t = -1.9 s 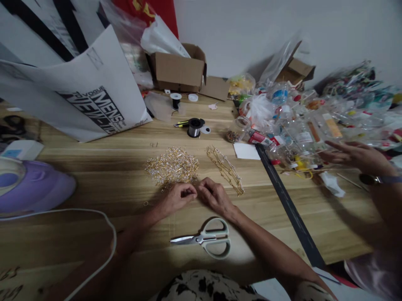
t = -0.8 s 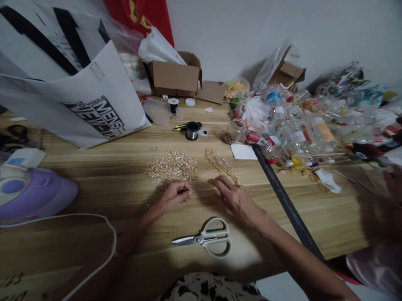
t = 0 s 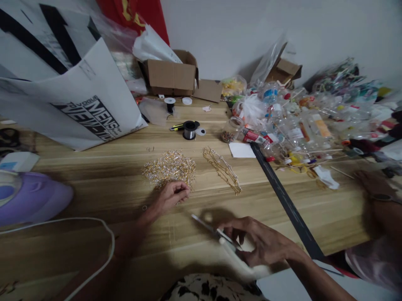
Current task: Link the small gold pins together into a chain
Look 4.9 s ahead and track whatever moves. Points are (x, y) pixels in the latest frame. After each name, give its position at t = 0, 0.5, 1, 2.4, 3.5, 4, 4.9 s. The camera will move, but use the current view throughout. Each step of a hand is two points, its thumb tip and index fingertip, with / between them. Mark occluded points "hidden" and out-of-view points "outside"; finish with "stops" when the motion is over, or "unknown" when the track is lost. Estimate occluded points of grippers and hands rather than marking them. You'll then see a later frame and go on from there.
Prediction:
white-handled scissors: (222, 238) (221, 211) (210, 207) (205, 207) (215, 218) (219, 221) (219, 221)
right hand: (241, 257)/(218, 232) (221, 238)/(217, 207) (211, 226)/(205, 200) (208, 219)/(201, 201) (223, 225)/(213, 213) (198, 207)/(195, 186) (190, 203)/(190, 189)

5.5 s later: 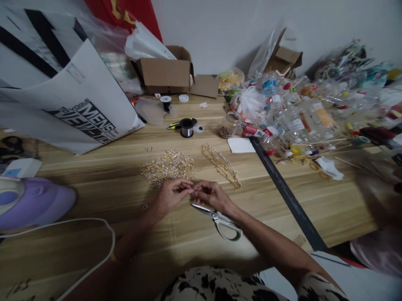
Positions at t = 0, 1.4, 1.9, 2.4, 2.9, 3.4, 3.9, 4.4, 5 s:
left hand: (192, 191)/(193, 186) (187, 197)/(187, 198) (188, 196)/(191, 195) (188, 195)/(190, 196) (189, 195)/(189, 198) (189, 196)/(189, 199) (188, 196)/(189, 198) (189, 197)/(190, 201) (184, 193)/(185, 197)
right hand: (192, 194)/(193, 194) (203, 184)/(207, 186) (204, 184)/(207, 186) (203, 181)/(207, 184) (203, 181)/(207, 183) (204, 180)/(207, 182) (205, 179)/(206, 181) (207, 182)/(207, 184) (208, 185)/(206, 186)

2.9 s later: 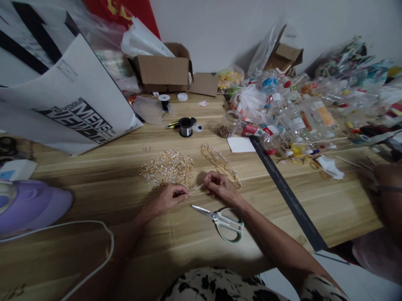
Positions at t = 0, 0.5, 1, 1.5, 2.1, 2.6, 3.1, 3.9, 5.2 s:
short gold pin chain: (193, 191) (193, 191) (194, 190) (194, 190) (188, 195) (178, 202) stops
left hand: (189, 196)/(188, 199) (188, 197)/(189, 200) (188, 197)/(189, 199) (189, 198)/(189, 202) (184, 195)/(184, 198) (177, 195)/(175, 200) (174, 200)/(172, 205) (174, 199)/(171, 206) (151, 207)/(153, 211)
right hand: (203, 182)/(206, 184) (204, 181)/(206, 183) (205, 180)/(206, 182) (207, 183)/(206, 185) (208, 185)/(206, 186) (212, 189)/(207, 188) stops

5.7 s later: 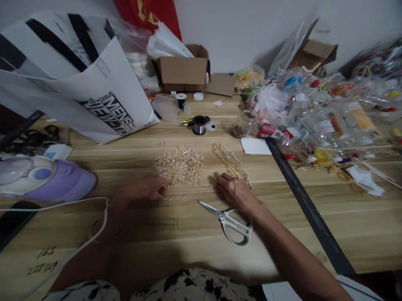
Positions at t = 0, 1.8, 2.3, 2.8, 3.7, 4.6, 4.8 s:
left hand: (159, 196)/(160, 199) (155, 193)/(156, 197) (151, 192)/(154, 193) unknown

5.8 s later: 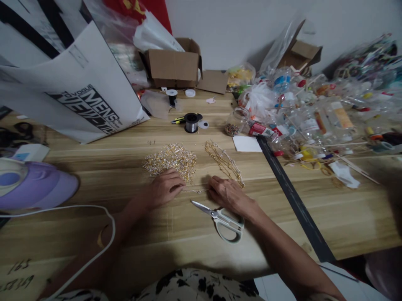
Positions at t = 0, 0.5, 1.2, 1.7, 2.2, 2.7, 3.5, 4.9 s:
short gold pin chain: (180, 193) (176, 193) (176, 194) (175, 190) (161, 188) (161, 196) (164, 197) (167, 197)
left hand: (184, 186)/(183, 189) (174, 178)/(174, 181) (197, 196)/(194, 202) (169, 179)/(176, 189) (133, 177)/(141, 181) (140, 191)/(145, 195) (135, 193)/(134, 196) (151, 197)/(154, 201)
right hand: (211, 190)/(210, 189) (212, 192)/(212, 192) (198, 196)/(200, 197) (175, 214)/(167, 193) (184, 196)/(182, 197) (189, 196)/(184, 197) (192, 198)/(185, 193) (196, 196)/(193, 195)

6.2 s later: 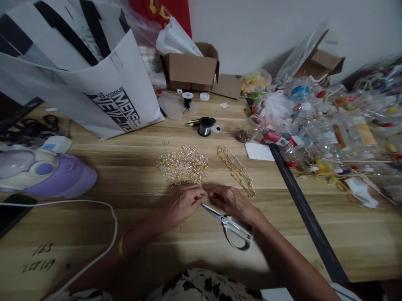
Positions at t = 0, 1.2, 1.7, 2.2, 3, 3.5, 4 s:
short gold pin chain: (176, 196) (181, 196) (188, 198) (184, 199) (181, 200) stops
left hand: (204, 197)/(209, 199) (200, 198)/(200, 201) (183, 198)/(183, 202) (174, 197)/(175, 202) (170, 199)/(167, 205) (188, 187)/(188, 191) (180, 179)/(181, 183)
right hand: (212, 198)/(211, 201) (214, 201)/(215, 202) (213, 199)/(213, 199) (205, 200)/(205, 199) (200, 199)/(199, 199) (203, 196)/(198, 190) (194, 185)/(192, 180)

